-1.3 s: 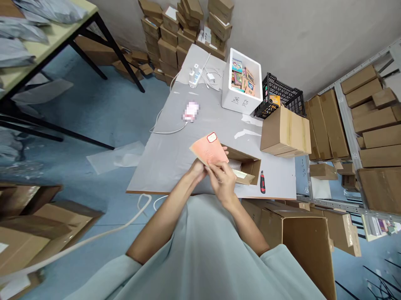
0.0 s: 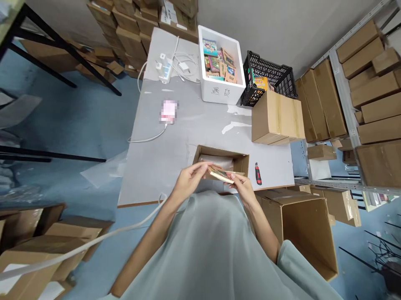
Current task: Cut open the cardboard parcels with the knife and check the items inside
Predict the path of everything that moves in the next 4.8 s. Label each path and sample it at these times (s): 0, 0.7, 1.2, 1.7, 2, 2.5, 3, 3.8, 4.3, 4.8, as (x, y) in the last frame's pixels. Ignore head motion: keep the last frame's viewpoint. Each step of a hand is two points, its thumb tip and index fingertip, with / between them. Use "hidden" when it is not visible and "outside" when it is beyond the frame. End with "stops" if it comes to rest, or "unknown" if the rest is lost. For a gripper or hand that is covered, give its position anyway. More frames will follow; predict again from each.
pink crayon pack: (221, 174) (223, 124) (219, 72) stops
open cardboard box: (221, 164) (221, 164) (221, 164) (218, 179) (190, 210) outside outside outside outside outside
left hand: (208, 167)/(212, 169) (232, 126)/(225, 122) (184, 140)/(184, 144) (185, 185)/(187, 187) (143, 230)/(161, 219) outside outside outside outside outside
right hand: (230, 176)/(225, 176) (245, 132)/(243, 126) (251, 153)/(248, 151) (242, 172)/(235, 173) (224, 191)/(219, 192) outside/(81, 296) outside outside outside outside

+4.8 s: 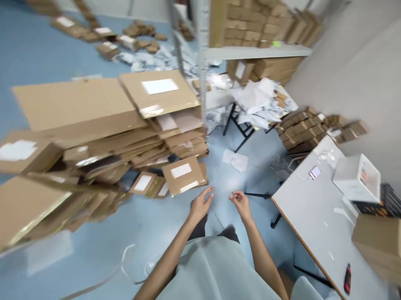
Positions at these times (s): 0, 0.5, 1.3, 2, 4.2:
long taped cardboard parcel with white label: (382, 253) (382, 253) (382, 253) (382, 253) (386, 275)
left hand: (213, 193)/(214, 187) (335, 275)/(325, 262) outside outside outside/(384, 280)
right hand: (229, 195)/(232, 194) (338, 286)/(327, 277) outside outside outside

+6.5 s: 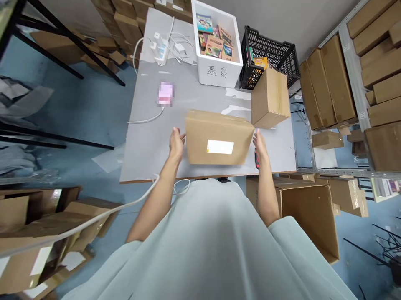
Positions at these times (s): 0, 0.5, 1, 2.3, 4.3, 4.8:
long taped cardboard parcel with white label: (218, 139) (218, 131) (222, 129) (219, 143) (218, 136) (216, 141)
left hand: (175, 127)/(186, 130) (195, 140)/(194, 141) (187, 138)/(193, 139) unknown
right hand: (258, 131)/(248, 133) (244, 143)/(241, 140) (249, 144)/(248, 138) (244, 154)/(244, 152) (261, 141)/(253, 137) (248, 145)/(248, 145)

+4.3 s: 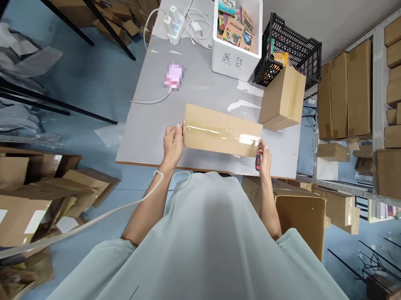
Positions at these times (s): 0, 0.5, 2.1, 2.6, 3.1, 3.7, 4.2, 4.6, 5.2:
long taped cardboard parcel with white label: (222, 132) (220, 137) (227, 137) (221, 138) (219, 138) (214, 135) (210, 134) stops
taped cardboard parcel: (283, 98) (283, 98) (283, 98) (283, 98) (283, 98) (283, 98) (284, 101) (294, 109) (299, 104)
right hand: (266, 146)/(258, 139) (251, 147)/(251, 146) (255, 148)/(260, 149) (187, 156)/(199, 142) (193, 157)/(208, 140) (251, 147)/(252, 146) (291, 118)/(291, 117) (302, 127)/(299, 125) (277, 142)/(276, 142)

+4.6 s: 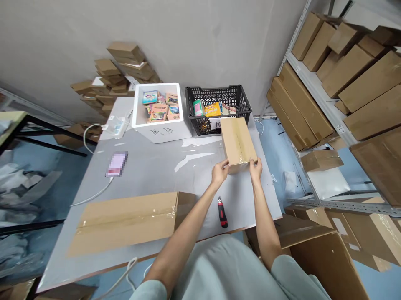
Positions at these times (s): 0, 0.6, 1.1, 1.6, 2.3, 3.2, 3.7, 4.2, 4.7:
long taped cardboard parcel with white label: (130, 221) (130, 221) (138, 219) (155, 216) (142, 222) (138, 224) (144, 220) (146, 222) (152, 221)
taped cardboard parcel: (238, 143) (242, 134) stops
red and black utility knife: (222, 212) (222, 212) (219, 209) (180, 209) (91, 250) (85, 250) (128, 232) (163, 217) (196, 209)
left hand: (229, 164)/(232, 158) (223, 171)/(224, 168) (117, 214)/(112, 208) (101, 246)/(97, 228) (88, 259)/(99, 234) (84, 260)/(99, 233) (76, 262)/(100, 232) (103, 234)/(104, 222) (122, 225)/(111, 212)
right hand: (252, 159)/(253, 156) (237, 183)/(241, 181) (220, 214)/(223, 206) (177, 205)/(187, 201) (88, 252)/(117, 238) (85, 250)/(110, 236) unknown

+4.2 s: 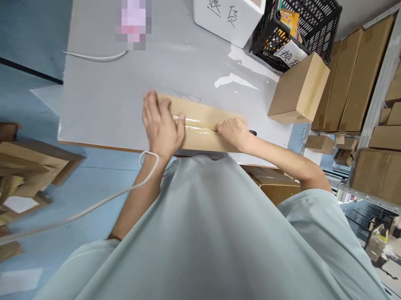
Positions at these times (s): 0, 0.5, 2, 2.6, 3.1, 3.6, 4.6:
long taped cardboard parcel with white label: (200, 125) (206, 126) (237, 142) (229, 142) (222, 140) (217, 140) (217, 139)
red and black utility knife: (233, 131) (272, 135) (272, 143) (189, 163) (170, 162) stops
right hand: (222, 131)/(221, 132) (255, 136)/(249, 138) (272, 138)/(271, 140) (226, 158)/(228, 149) (216, 159)/(223, 149) (217, 165)/(225, 154) (214, 164)/(225, 153)

